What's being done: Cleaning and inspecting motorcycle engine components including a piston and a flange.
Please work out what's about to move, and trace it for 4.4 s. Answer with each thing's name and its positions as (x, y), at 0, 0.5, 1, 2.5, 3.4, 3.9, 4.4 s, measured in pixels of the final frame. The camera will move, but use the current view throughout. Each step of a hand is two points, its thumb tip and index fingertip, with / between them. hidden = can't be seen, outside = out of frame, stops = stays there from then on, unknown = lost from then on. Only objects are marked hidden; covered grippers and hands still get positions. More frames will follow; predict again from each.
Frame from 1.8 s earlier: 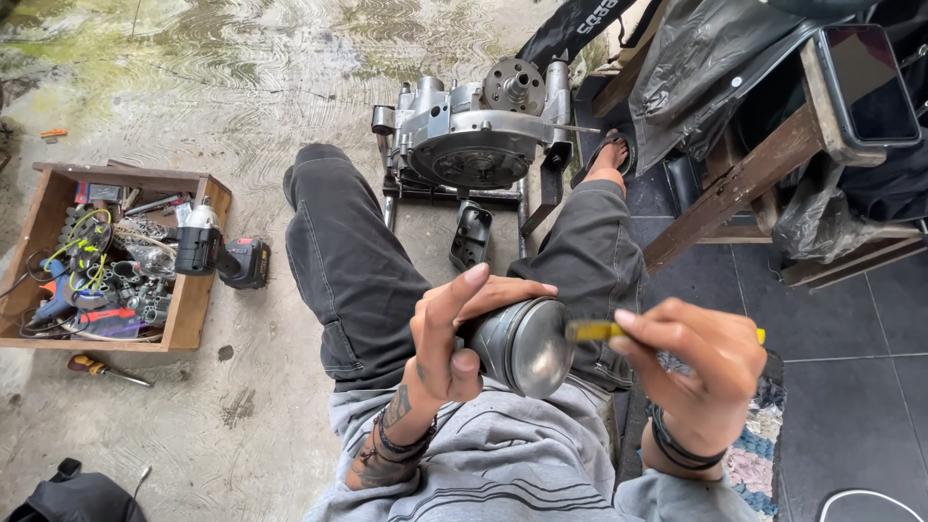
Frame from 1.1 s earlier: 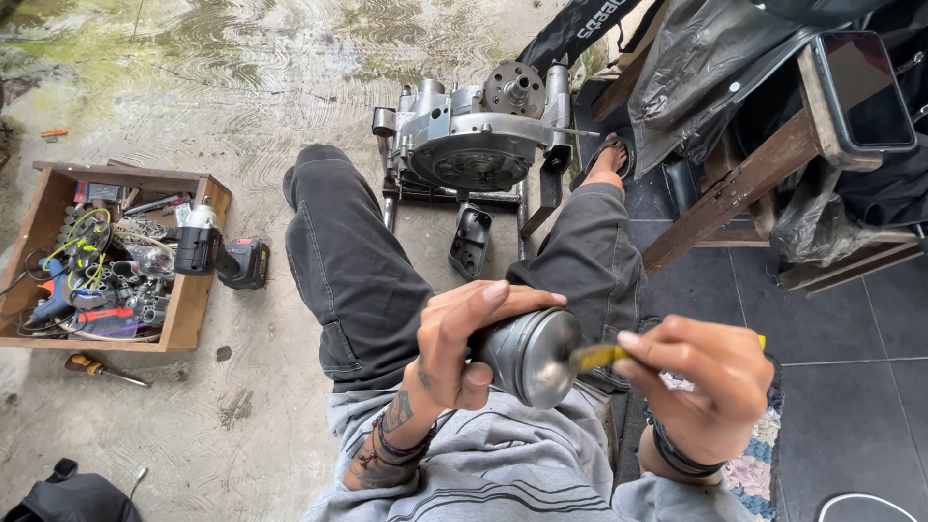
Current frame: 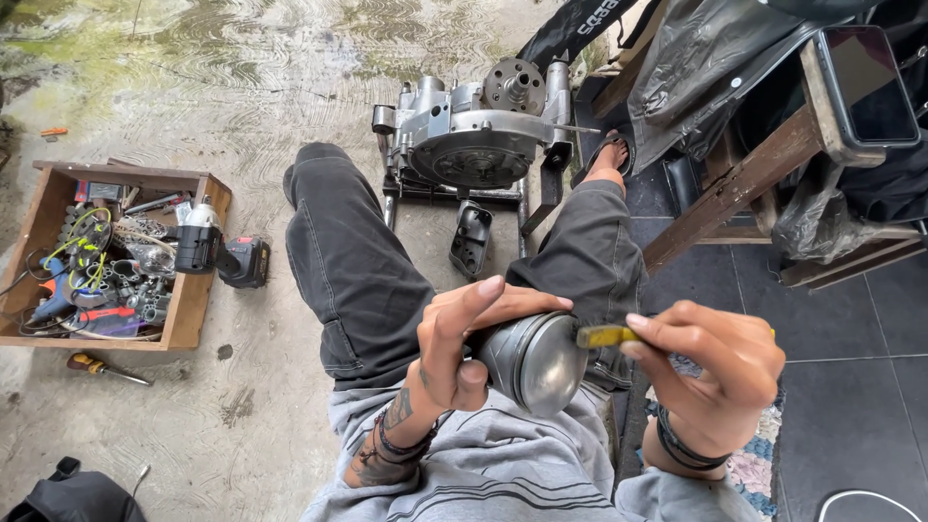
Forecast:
metal piston with rings: (532, 361) (547, 374) (523, 342) (567, 366) (563, 368) (559, 355) (663, 305)
yellow-handled wire brush: (650, 335) (646, 338) (636, 384) (642, 409) (633, 420) (629, 433) (695, 408)
left hand: (477, 369)/(495, 285) (503, 383)/(528, 298) (465, 348)/(476, 256) (505, 381)/(597, 258) (491, 353)/(604, 274) (517, 309)/(589, 242) (554, 373)/(622, 280)
right hand: (618, 347)/(633, 329) (605, 336)/(625, 326) (591, 385)/(606, 381) (579, 411)/(579, 319) (570, 421)/(583, 328) (537, 404)/(599, 349) (622, 347)/(724, 318)

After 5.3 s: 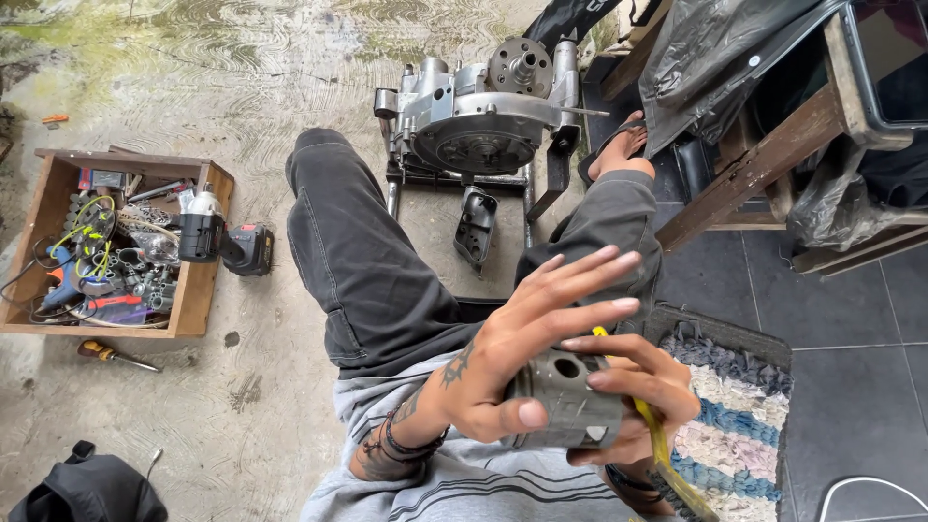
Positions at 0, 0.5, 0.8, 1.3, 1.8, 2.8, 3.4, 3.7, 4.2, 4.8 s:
metal piston with rings: (568, 400) (650, 317) (625, 355) (605, 359) (595, 349) (599, 312) (607, 303) (594, 301) (604, 306) (576, 307)
yellow-handled wire brush: (654, 429) (719, 401) (711, 402) (698, 400) (685, 379) (668, 360) (676, 349) (657, 345) (623, 342) (613, 337)
left hand: (544, 404)/(627, 310) (582, 349)/(605, 315) (587, 404)/(597, 335) (565, 408)/(578, 303) (570, 400)/(580, 296) (585, 339)/(579, 301) (588, 319)/(595, 319) (568, 311)/(571, 307) (568, 308)/(571, 300) (533, 304)/(546, 287)
right hand: (569, 466)/(588, 379) (664, 394)/(715, 298) (643, 423)/(667, 310) (637, 428)/(642, 314) (648, 404)/(622, 303) (647, 365)/(629, 295) (668, 346)/(637, 289) (646, 348)/(627, 287) (679, 337)/(626, 299) (627, 347)/(597, 317)

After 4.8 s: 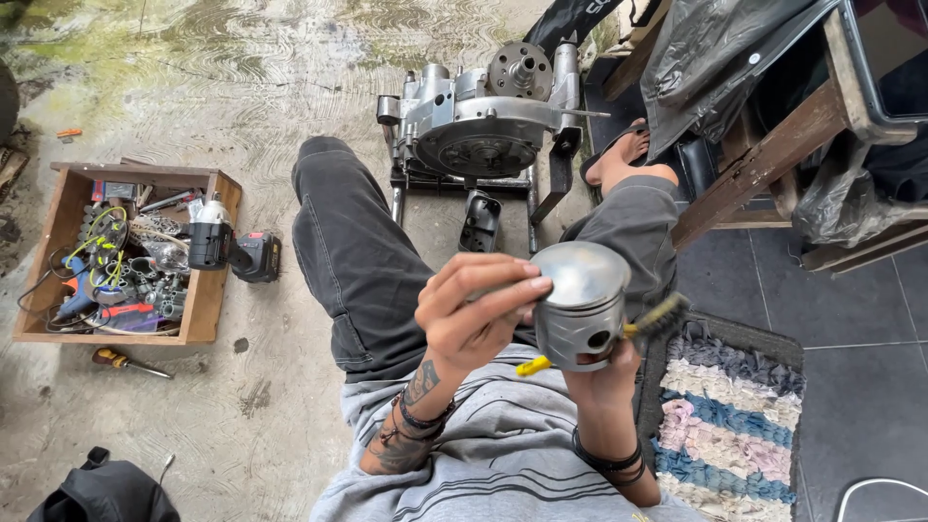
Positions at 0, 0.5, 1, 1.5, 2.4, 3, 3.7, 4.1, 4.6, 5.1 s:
metal piston with rings: (579, 304) (558, 331) (541, 342) (549, 334) (541, 349) (531, 356) (540, 325) (552, 314) (528, 306) (539, 326)
yellow-handled wire brush: (618, 335) (630, 371) (608, 376) (618, 377) (615, 380) (609, 375) (614, 367) (614, 370) (646, 359) (669, 375)
left hand: (534, 301)/(546, 284) (571, 398)/(564, 241) (561, 410)/(577, 278) (498, 411)/(548, 271) (545, 392)/(532, 302) (541, 389)/(543, 300) (527, 385)/(542, 243) (534, 357)/(554, 236) (474, 301)/(537, 228) (496, 297)/(554, 233)
right hand: (632, 345)/(601, 315) (549, 402)/(603, 317) (530, 401)/(588, 326) (531, 392)/(601, 324) (538, 403)/(591, 328) (547, 418)/(573, 325) (541, 393)/(590, 318) (539, 393)/(597, 310) (604, 350)/(608, 300) (584, 316)/(590, 317)

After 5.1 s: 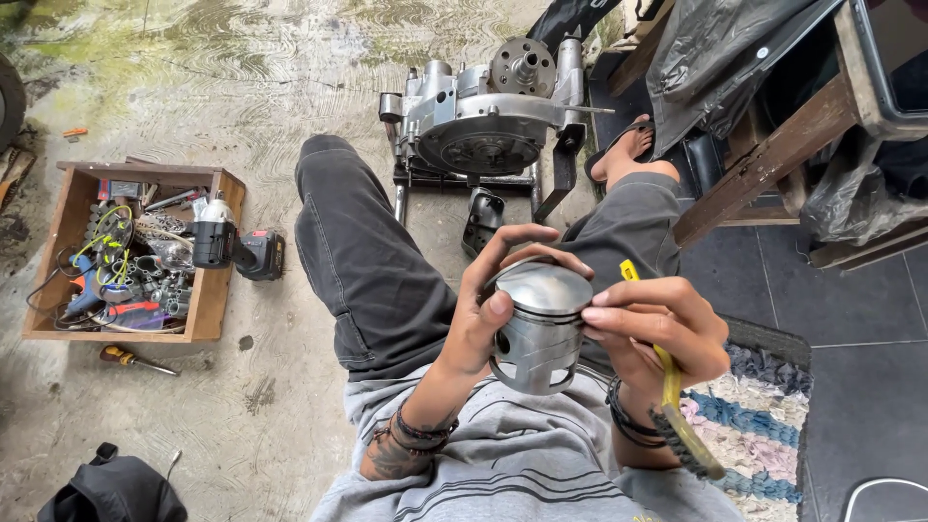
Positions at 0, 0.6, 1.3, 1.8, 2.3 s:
metal piston with rings: (538, 328) (539, 348) (551, 351) (579, 343) (575, 336)
yellow-handled wire brush: (670, 377) (641, 359) (643, 314) (652, 372) (647, 371)
left hand: (493, 299)/(553, 232) (462, 296)/(570, 244) (513, 380)/(580, 271) (575, 430)/(579, 272) (558, 384)/(561, 269)
right hand: (583, 317)/(590, 317) (605, 323)/(605, 313) (610, 287)/(577, 290) (584, 417)/(576, 295) (559, 392)/(580, 292)

